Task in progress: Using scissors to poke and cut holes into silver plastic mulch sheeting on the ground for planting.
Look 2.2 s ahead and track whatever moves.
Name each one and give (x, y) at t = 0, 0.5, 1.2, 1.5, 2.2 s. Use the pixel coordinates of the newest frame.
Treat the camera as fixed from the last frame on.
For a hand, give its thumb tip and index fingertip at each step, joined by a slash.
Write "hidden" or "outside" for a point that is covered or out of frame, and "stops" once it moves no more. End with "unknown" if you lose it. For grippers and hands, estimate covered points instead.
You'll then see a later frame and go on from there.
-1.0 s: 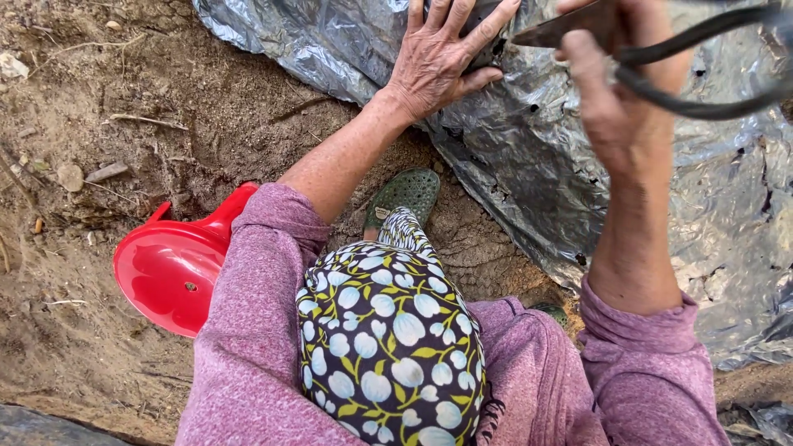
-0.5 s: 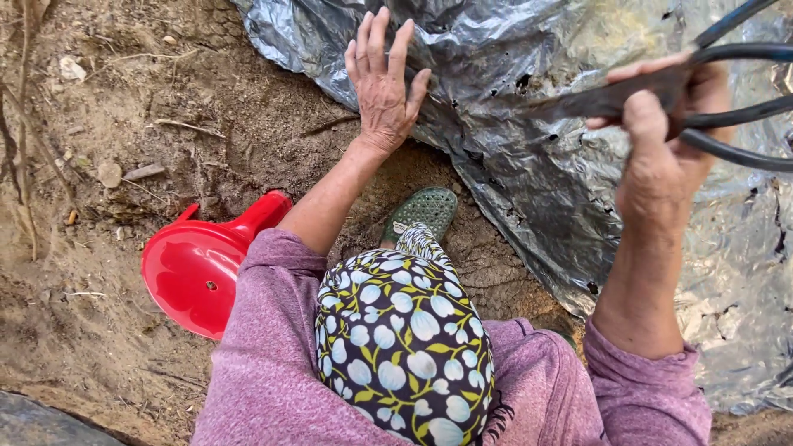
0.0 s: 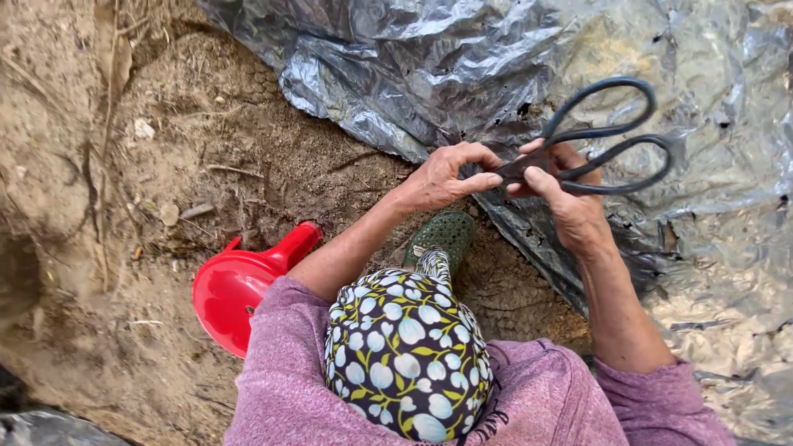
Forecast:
large black metal scissors: (560, 154) (501, 183) (579, 175) (703, 156) (785, 41)
left hand: (497, 181)/(501, 172) (459, 209)/(454, 210) (515, 187)/(508, 185) (553, 78)/(551, 62) (618, 91)/(657, 10)
right hand: (526, 170)/(525, 152) (533, 184)/(508, 180) (552, 186)/(539, 164) (640, 163)/(637, 155) (744, 2)/(746, 15)

